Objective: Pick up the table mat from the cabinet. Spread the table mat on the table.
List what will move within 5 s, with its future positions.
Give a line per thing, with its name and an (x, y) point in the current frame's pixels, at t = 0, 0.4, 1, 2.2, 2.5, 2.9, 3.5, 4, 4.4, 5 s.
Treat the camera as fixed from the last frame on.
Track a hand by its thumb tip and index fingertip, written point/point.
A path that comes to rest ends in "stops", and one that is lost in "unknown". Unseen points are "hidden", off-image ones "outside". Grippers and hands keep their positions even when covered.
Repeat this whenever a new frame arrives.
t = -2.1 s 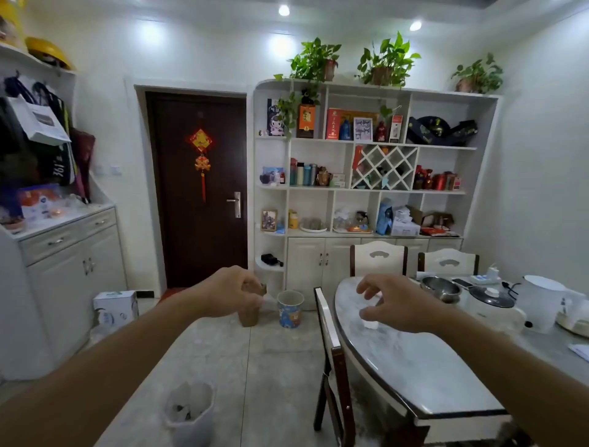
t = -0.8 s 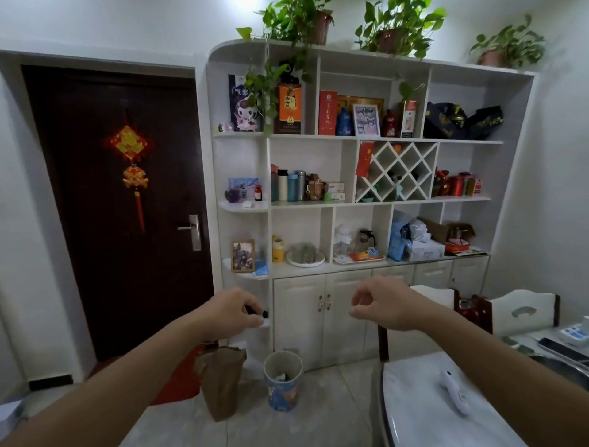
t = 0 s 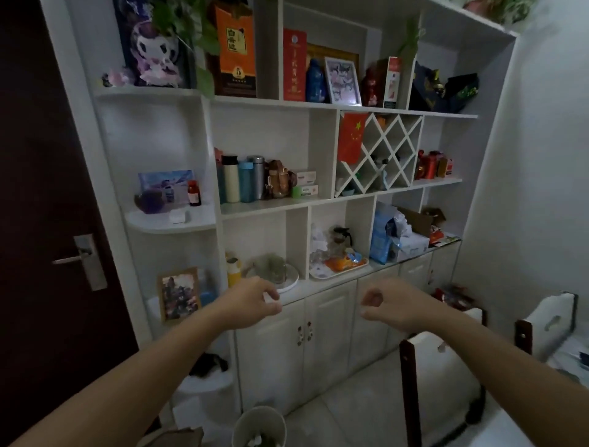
white lace table mat with blue flowers: (318, 242) (318, 242) (318, 242) (320, 233) (325, 231) (330, 232) (338, 238) (348, 248) (375, 235) (410, 310)
left hand: (285, 304)/(282, 297) (305, 258)/(302, 255) (320, 243)/(318, 243) (329, 242)/(323, 241) (325, 239)/(322, 230) (323, 241)/(321, 242) (346, 201)/(341, 196) (350, 191)/(352, 202) (390, 182)/(394, 191) (425, 199)/(425, 213)
right hand: (357, 311)/(358, 303) (342, 254)/(344, 251) (327, 235)/(331, 240) (331, 212)/(332, 208) (332, 208)/(333, 207) (338, 208)/(342, 208) (341, 203)/(337, 202) (365, 202)/(357, 209) (379, 271)/(376, 285) (442, 335)/(438, 339)

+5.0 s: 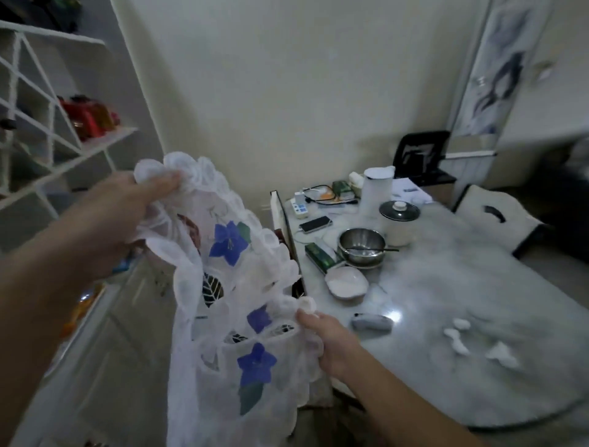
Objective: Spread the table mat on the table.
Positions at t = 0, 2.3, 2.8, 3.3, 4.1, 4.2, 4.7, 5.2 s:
white lace table mat with blue flowers: (235, 313) outside (580, 248) (546, 255) (502, 266) (499, 268) (484, 280) (474, 284)
right hand: (292, 313)/(285, 317) outside outside (577, 224)/(581, 231) (510, 235)/(509, 240) (498, 232)/(498, 236) (457, 230)/(457, 232) (447, 230)/(454, 231)

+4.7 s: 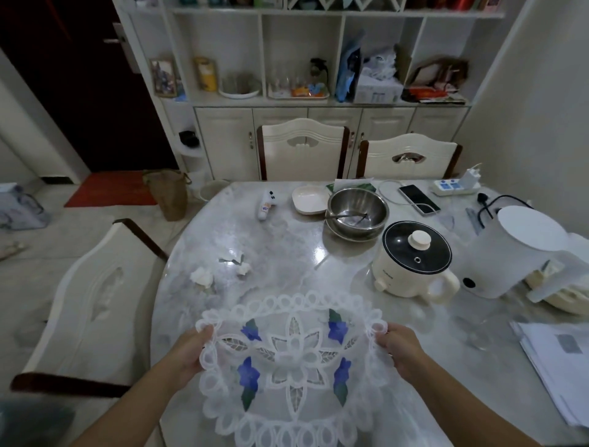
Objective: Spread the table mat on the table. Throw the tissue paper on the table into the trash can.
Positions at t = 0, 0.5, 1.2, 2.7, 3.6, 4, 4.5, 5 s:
white lace table mat with blue flowers: (294, 361) (301, 360) (303, 362) (311, 345) (311, 345) (311, 345) (311, 345) hidden
crumpled white tissue wad: (202, 277) (202, 277) (202, 277) (202, 277) (203, 271) (202, 280) (128, 237) outside
twisted white tissue scraps: (236, 265) (236, 265) (236, 265) (236, 265) (227, 254) (233, 269) (163, 237) outside
left hand: (214, 326)/(223, 328) (207, 348)/(208, 359) (278, 386)/(268, 330) (222, 328)/(210, 287) (204, 287)/(208, 268) (200, 277)/(200, 274) (123, 236)/(123, 230) outside
right hand: (372, 332)/(370, 333) (395, 347)/(391, 354) (315, 368)/(324, 327) (278, 330)/(289, 304) (238, 264)/(216, 241) (227, 263)/(225, 258) (145, 237)/(148, 233) outside

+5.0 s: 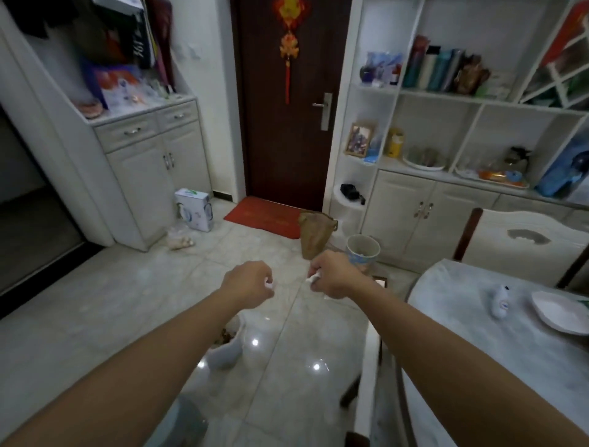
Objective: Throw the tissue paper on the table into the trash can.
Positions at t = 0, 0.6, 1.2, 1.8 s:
crumpled white tissue wad: (270, 285) (201, 269) (189, 282) (204, 318)
twisted white tissue scraps: (313, 278) (238, 255) (215, 271) (220, 312)
left hand: (277, 289)/(271, 279) (209, 270)/(203, 262) (192, 284)/(190, 280) (203, 319)/(198, 315)
right hand: (310, 283)/(308, 277) (234, 258)/(234, 255) (212, 268)/(211, 269) (221, 310)/(217, 308)

